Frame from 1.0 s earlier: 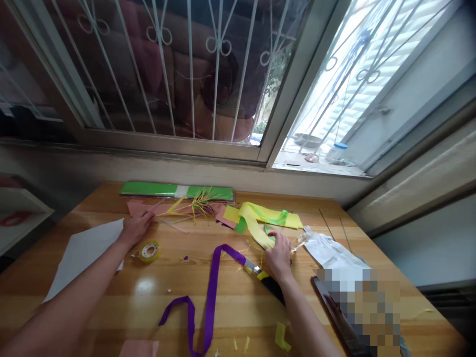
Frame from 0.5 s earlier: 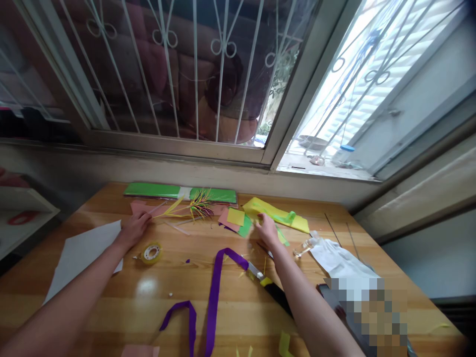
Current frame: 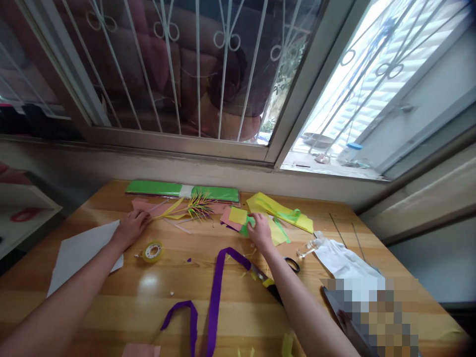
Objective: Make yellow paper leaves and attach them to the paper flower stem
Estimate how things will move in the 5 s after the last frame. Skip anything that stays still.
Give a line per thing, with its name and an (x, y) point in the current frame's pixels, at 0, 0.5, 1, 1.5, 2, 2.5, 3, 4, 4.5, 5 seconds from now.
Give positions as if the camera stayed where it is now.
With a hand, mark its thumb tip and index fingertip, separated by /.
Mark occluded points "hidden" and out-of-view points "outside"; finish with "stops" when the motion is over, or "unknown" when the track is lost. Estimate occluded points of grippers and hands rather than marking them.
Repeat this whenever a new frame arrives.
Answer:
purple crepe paper strip: (215, 296) (215, 296) (215, 296) (215, 296) (215, 296) (215, 296) (211, 306) (284, 205) (286, 235) (286, 235)
light green paper strip: (289, 215) (289, 215) (282, 224) (283, 228) (276, 224) (282, 234) stops
loose yellow crepe paper piece: (272, 227) (265, 218) (269, 218) (269, 218) (269, 218) (269, 218) (269, 218) (269, 218) (269, 218) hidden
left hand: (149, 220)/(151, 218) (165, 223)/(162, 211) (234, 227)/(233, 217) (264, 232)/(269, 227) (255, 241)/(262, 229) (218, 299)/(220, 270) (204, 292)/(205, 273) (229, 262)/(220, 242) (220, 242)/(212, 231) (217, 242)/(213, 233)
right hand: (248, 220)/(249, 215) (258, 203)/(267, 193) (274, 206)/(276, 203) (268, 207)/(268, 204) (277, 220)/(276, 220) (269, 210)/(268, 207) (232, 256)/(226, 256) (286, 195)/(277, 192) (272, 199)/(272, 194) unknown

